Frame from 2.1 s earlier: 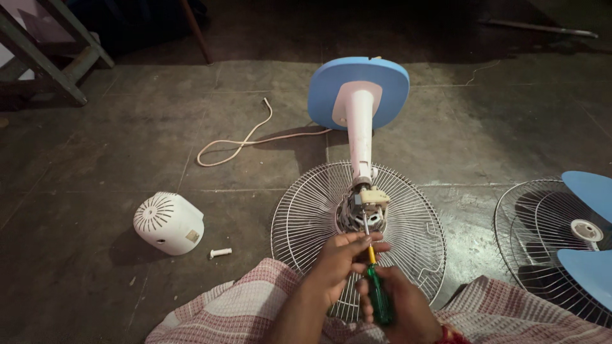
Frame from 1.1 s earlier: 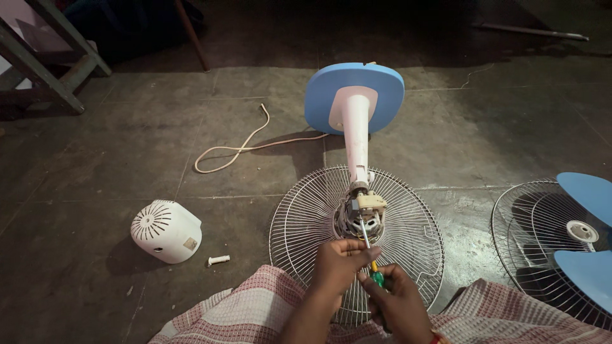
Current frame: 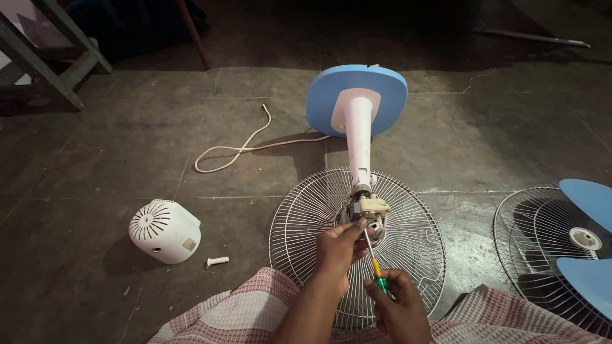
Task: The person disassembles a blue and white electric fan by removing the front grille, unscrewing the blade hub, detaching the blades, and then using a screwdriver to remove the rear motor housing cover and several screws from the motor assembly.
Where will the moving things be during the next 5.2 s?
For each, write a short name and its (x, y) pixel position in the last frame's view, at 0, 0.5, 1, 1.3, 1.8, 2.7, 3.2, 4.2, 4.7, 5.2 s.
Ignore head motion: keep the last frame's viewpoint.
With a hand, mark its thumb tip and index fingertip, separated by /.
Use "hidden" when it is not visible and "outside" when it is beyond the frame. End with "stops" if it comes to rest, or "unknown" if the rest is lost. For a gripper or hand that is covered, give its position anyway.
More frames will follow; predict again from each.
green and yellow screwdriver: (376, 268) (405, 248) (412, 235) (408, 232) (420, 229) (418, 231) (418, 231) (389, 217) (410, 209) (389, 202)
small dark gray capacitor: (356, 207) (355, 215) (356, 234) (367, 247) (381, 243) (381, 244) (380, 241) (348, 271) (343, 255) (343, 254)
left hand: (361, 224)/(366, 226) (362, 229)/(368, 234) (357, 238)/(365, 256) (375, 256)/(372, 265) (301, 250)/(298, 248) (229, 244)/(221, 239) (236, 231)/(226, 229) (363, 287)/(352, 275) (364, 257)/(353, 246) (360, 257)/(353, 248)
right hand: (366, 283)/(377, 280) (391, 259)/(396, 260) (386, 245)/(394, 259) (377, 246)/(389, 253) (389, 241)/(403, 248) (390, 241)/(400, 250) (387, 243)/(399, 249) (395, 245)/(391, 216) (430, 212)/(445, 188) (395, 207)/(409, 156)

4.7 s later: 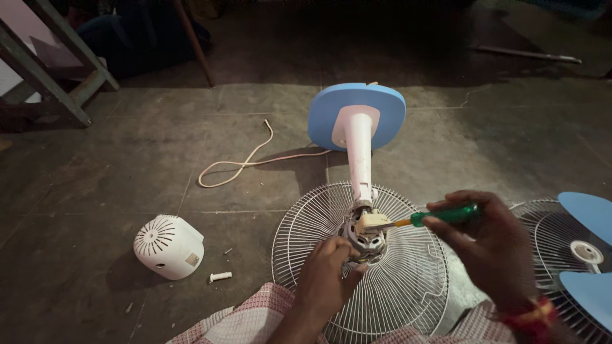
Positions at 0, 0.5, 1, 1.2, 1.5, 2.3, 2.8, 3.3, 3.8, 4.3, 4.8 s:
green and yellow screwdriver: (413, 221) (392, 215) (396, 219) (398, 221) (399, 218) (399, 217) (397, 217) (395, 217) (394, 210) (383, 217) (376, 202)
left hand: (368, 270)/(356, 258) (363, 269)/(356, 260) (363, 273)/(358, 268) (364, 275)/(357, 271) (365, 274)/(357, 268) (365, 272)/(359, 264) (365, 273)/(356, 268) (365, 272)/(357, 267) (367, 269)/(359, 269) (366, 272)/(358, 270) (379, 225)/(379, 217)
right hand: (433, 224)/(448, 199) (398, 219)/(411, 168) (399, 222)/(413, 176) (401, 223)/(418, 175) (401, 220)/(420, 174) (403, 219)/(420, 171) (402, 220)/(418, 171) (400, 223)/(415, 172) (400, 194)/(396, 193) (404, 166)/(400, 206) (365, 173)/(357, 179)

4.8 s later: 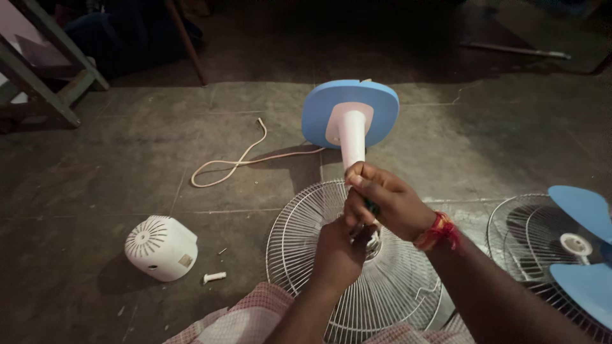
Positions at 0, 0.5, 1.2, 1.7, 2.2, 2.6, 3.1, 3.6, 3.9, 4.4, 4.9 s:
green and yellow screwdriver: (370, 206) (375, 219) (371, 207) (400, 231) (355, 267) (369, 277) (373, 277) (373, 275) (367, 274) stops
left hand: (374, 229)/(373, 221) (373, 221)/(371, 221) (371, 226)/(368, 208) (352, 219)/(352, 212) (344, 246)/(352, 254) (373, 255)/(373, 255) (370, 250)/(371, 251) (369, 250)/(371, 252) (365, 247)/(371, 253) (374, 250)/(369, 255) (366, 249)/(375, 256)
right hand: (360, 177)/(352, 183) (389, 155)/(376, 190) (359, 208)/(358, 205) (412, 229)/(417, 198) (367, 303)/(373, 274) (370, 276)/(362, 292) (372, 271)/(363, 286) (369, 272)/(360, 290) (374, 270)/(357, 281) (370, 277)/(365, 291) (372, 281)/(352, 286)

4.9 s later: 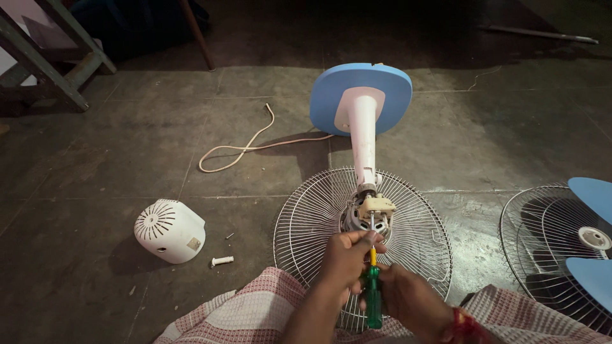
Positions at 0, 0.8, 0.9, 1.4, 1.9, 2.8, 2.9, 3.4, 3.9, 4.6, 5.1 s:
green and yellow screwdriver: (373, 262) (373, 261) (367, 258) (373, 268) (373, 265) (371, 265) (371, 260) (377, 264) (376, 255) (381, 253) (382, 252)
left hand: (372, 235)/(381, 243) (374, 241)/(377, 244) (367, 237)/(374, 242) (374, 238)/(386, 248) (376, 238)/(387, 246) (370, 234)/(379, 241) (368, 232)/(377, 237) (383, 245)/(382, 251) (373, 232)/(388, 239) (376, 235)/(382, 242) (364, 208)/(369, 192)
right hand: (378, 267)/(358, 272) (378, 261)/(387, 273) (378, 261)/(386, 276) (376, 277)/(368, 286) (374, 278)/(367, 288) (378, 279)/(359, 282) (373, 275)/(362, 278) (370, 279)/(367, 270) (375, 270)/(366, 281) (390, 257)/(364, 269) (391, 258)/(371, 262)

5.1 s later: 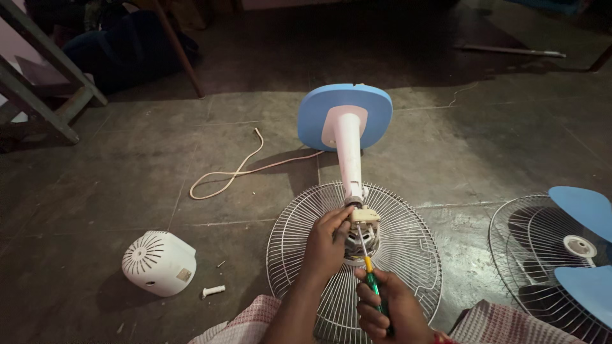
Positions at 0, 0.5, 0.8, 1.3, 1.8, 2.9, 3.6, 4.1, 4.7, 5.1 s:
green and yellow screwdriver: (369, 267) (362, 261) (361, 263) (362, 268) (367, 271) (363, 261) (352, 266) stops
left hand: (348, 224)/(351, 207) (353, 218)/(351, 208) (353, 220)/(353, 211) (351, 217)/(348, 209) (356, 258)/(343, 243) (354, 282)/(376, 298) (362, 281)/(341, 284) (356, 281)/(351, 300) (367, 269)/(354, 283) (359, 280)/(350, 290)
right hand: (378, 272)/(359, 278) (360, 267)/(348, 267) (366, 258)/(343, 261) (360, 248)/(348, 262) (360, 246)/(355, 261) (349, 195)/(342, 203) (341, 225)/(341, 200) (356, 188)/(342, 201) stops

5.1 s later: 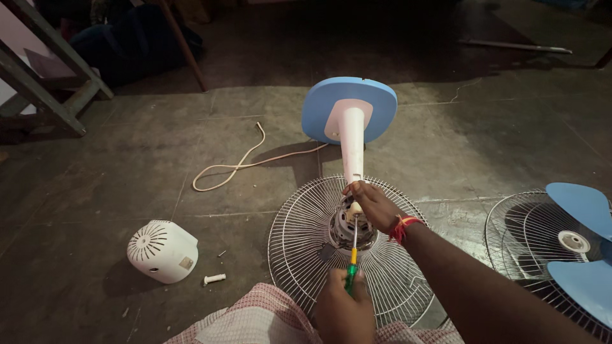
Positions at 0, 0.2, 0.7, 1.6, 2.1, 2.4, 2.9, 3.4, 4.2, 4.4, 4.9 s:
green and yellow screwdriver: (354, 258) (359, 256) (357, 259) (358, 267) (354, 269) (368, 277) (360, 268) (366, 270) stops
left hand: (358, 273)/(349, 283) (354, 262)/(370, 279) (376, 268)/(361, 277) (362, 271)/(369, 277) (358, 260)/(365, 267) (363, 266)/(378, 277) (355, 258)/(374, 265) (366, 256)/(371, 266) (363, 255)/(373, 259) (357, 254)/(372, 256) (357, 224)/(364, 232)
right hand: (357, 184)/(346, 195) (355, 184)/(345, 195) (355, 185)/(345, 195) (347, 197)/(342, 202) (394, 228)/(392, 231) (378, 278)/(371, 287) (367, 291)/(355, 300) (361, 291)/(356, 296) (366, 286)/(357, 304) (371, 285)/(352, 294) (359, 301)/(368, 298)

